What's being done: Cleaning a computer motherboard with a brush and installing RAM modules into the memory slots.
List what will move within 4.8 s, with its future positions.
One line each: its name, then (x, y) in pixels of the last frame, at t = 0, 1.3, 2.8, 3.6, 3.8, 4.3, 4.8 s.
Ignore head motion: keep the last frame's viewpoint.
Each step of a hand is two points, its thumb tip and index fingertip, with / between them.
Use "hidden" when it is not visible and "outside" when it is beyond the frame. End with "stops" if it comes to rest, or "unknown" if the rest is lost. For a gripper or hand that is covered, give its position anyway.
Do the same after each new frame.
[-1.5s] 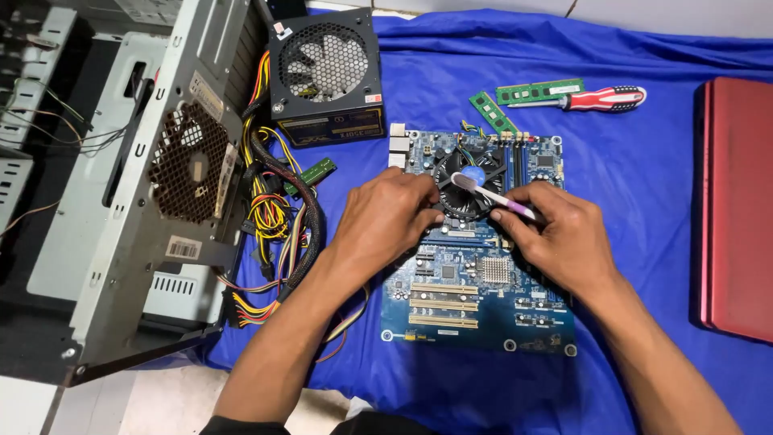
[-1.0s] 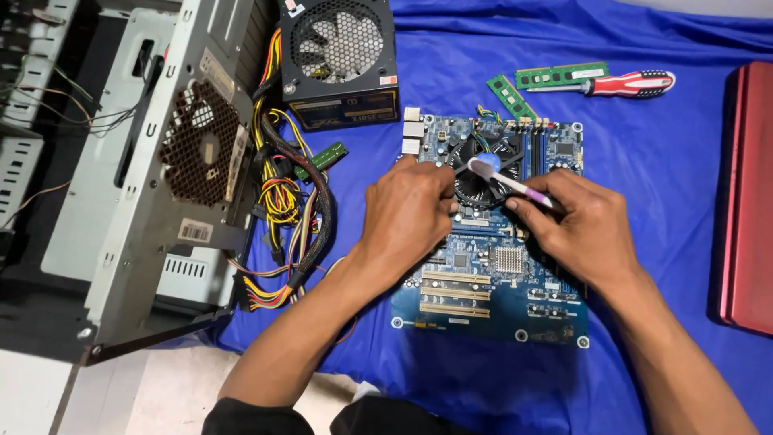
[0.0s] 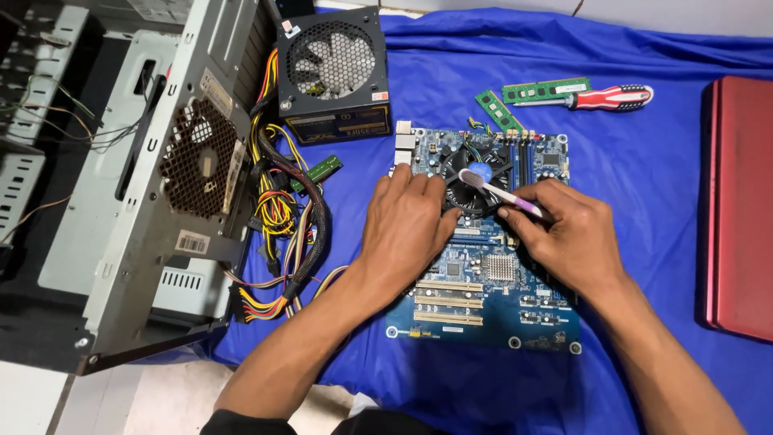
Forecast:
left hand: (455, 210)/(438, 202) (443, 211)/(438, 211) (451, 197)/(449, 178) (444, 195)/(453, 181) (448, 197)/(452, 179) stops
right hand: (506, 209)/(510, 201) (506, 209)/(508, 199) (500, 208)/(515, 201) (491, 215)/(511, 205) (493, 216)/(514, 202) (489, 224)/(519, 215) (506, 215)/(515, 206)

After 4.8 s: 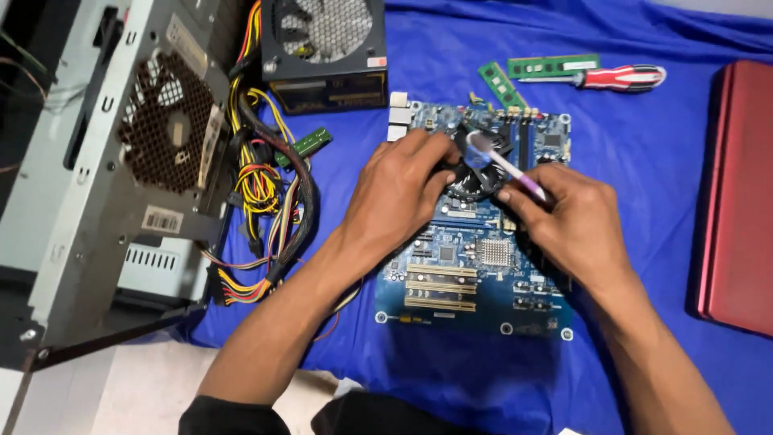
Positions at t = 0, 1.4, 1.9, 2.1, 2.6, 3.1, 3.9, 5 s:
white and purple toothbrush: (508, 168) (496, 114) (490, 115) (493, 115) (492, 113) (498, 97) (499, 123) (505, 115)
left hand: (451, 178)/(453, 161) (418, 143)/(442, 117) (431, 130)/(448, 106) (434, 132)/(442, 118) (428, 130)/(437, 113) (437, 127)/(430, 120) (436, 128)/(428, 124) (436, 135)/(438, 119)
right hand: (507, 198)/(516, 189) (513, 139)/(503, 127) (512, 137)/(502, 124) (508, 137)/(504, 119) (516, 135)/(499, 121) (509, 134)/(500, 119) (517, 147)/(499, 120) (510, 139)/(511, 122)

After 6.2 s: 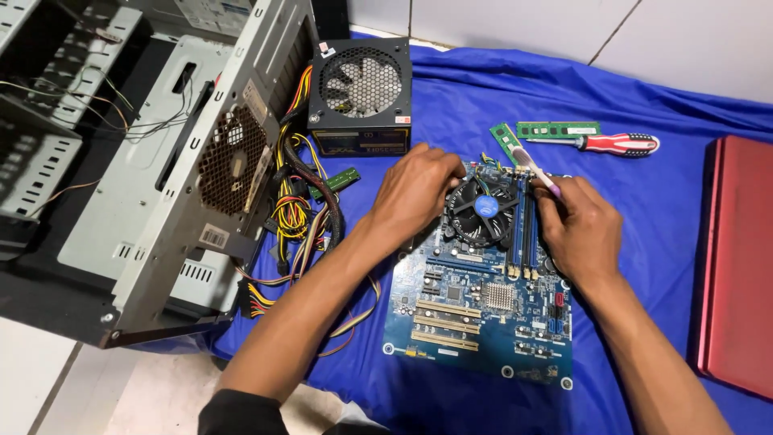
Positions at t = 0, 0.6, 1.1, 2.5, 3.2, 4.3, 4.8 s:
right hand: (544, 197)/(539, 186) (545, 197)/(542, 189) (545, 198)/(541, 190) (547, 198)/(543, 191) (549, 198)/(542, 190) (549, 198)/(544, 189) (541, 191)/(543, 166)

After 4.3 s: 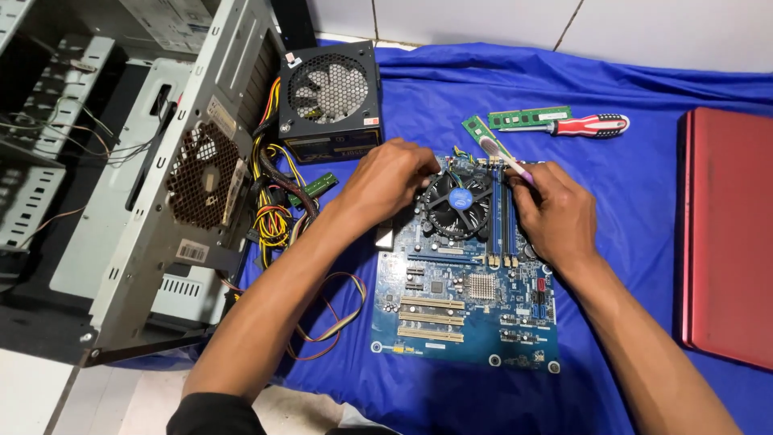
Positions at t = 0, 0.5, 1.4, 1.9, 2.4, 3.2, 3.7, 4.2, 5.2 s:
white and purple toothbrush: (510, 162) (509, 153) (452, 129) (446, 126) (440, 138) (430, 148) (472, 102) (531, 266) (532, 240)
left hand: (426, 179)/(430, 174) (414, 178)/(435, 173) (417, 164)/(430, 152) (413, 161)/(427, 145) (418, 164)/(425, 149) (416, 165)/(423, 150) (413, 171)/(420, 161) (401, 180)/(404, 161) (386, 185)/(394, 164)
right hand: (521, 185)/(515, 176) (512, 179)/(511, 154) (468, 149)/(459, 147) (465, 143)/(457, 141) (464, 148)/(455, 145) (463, 158)/(450, 153) (505, 151)/(487, 112) (574, 295)/(555, 269) (573, 239)/(560, 233)

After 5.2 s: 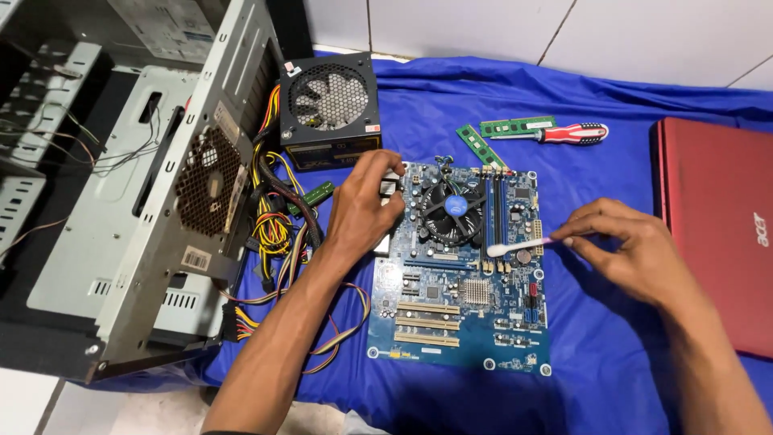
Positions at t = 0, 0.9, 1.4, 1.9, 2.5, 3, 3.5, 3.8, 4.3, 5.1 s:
white and purple toothbrush: (529, 244) (526, 215) (530, 184) (531, 177) (550, 183) (533, 228) (525, 257) (520, 264) (532, 263) (526, 285)
left hand: (389, 193)/(398, 172) (404, 187)/(388, 155) (403, 188)/(388, 154) (404, 188)/(393, 155) (401, 188)/(393, 157) (403, 188)/(393, 158) (403, 188)/(394, 158) (405, 188)/(397, 160) stops
right hand: (567, 242)/(555, 236) (559, 220)/(551, 212) (569, 193)/(556, 183) (570, 188)/(559, 179) (590, 194)/(581, 183) (579, 235)/(561, 228) (572, 258)/(551, 253) (569, 273)/(544, 263) (582, 274)/(560, 262) (580, 290)/(553, 278)

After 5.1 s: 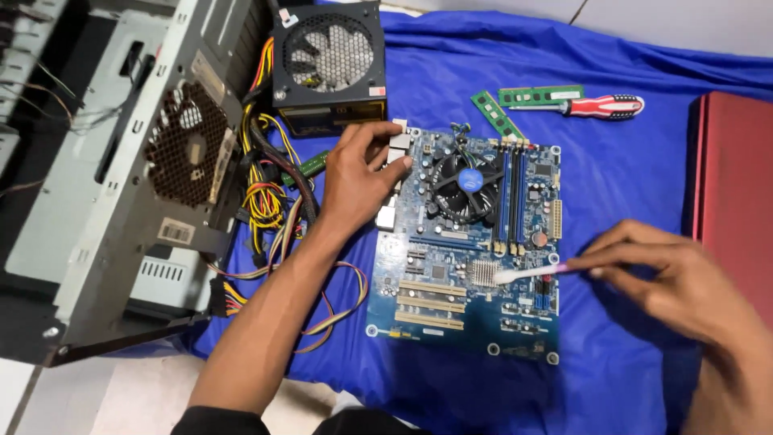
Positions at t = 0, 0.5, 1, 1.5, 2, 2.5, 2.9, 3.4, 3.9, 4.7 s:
white and purple toothbrush: (540, 271) (531, 261) (533, 255) (472, 248) (478, 235) (454, 256) (479, 269) (458, 278) (440, 316) (514, 278)
right hand: (600, 279)/(571, 264) (590, 262)/(562, 253) (589, 259)/(566, 244) (527, 257)/(500, 245) (531, 246)/(512, 236) (507, 263)/(477, 256) (543, 268)/(513, 264) (515, 279)/(485, 275) (497, 299)/(466, 304) (575, 271)/(543, 272)

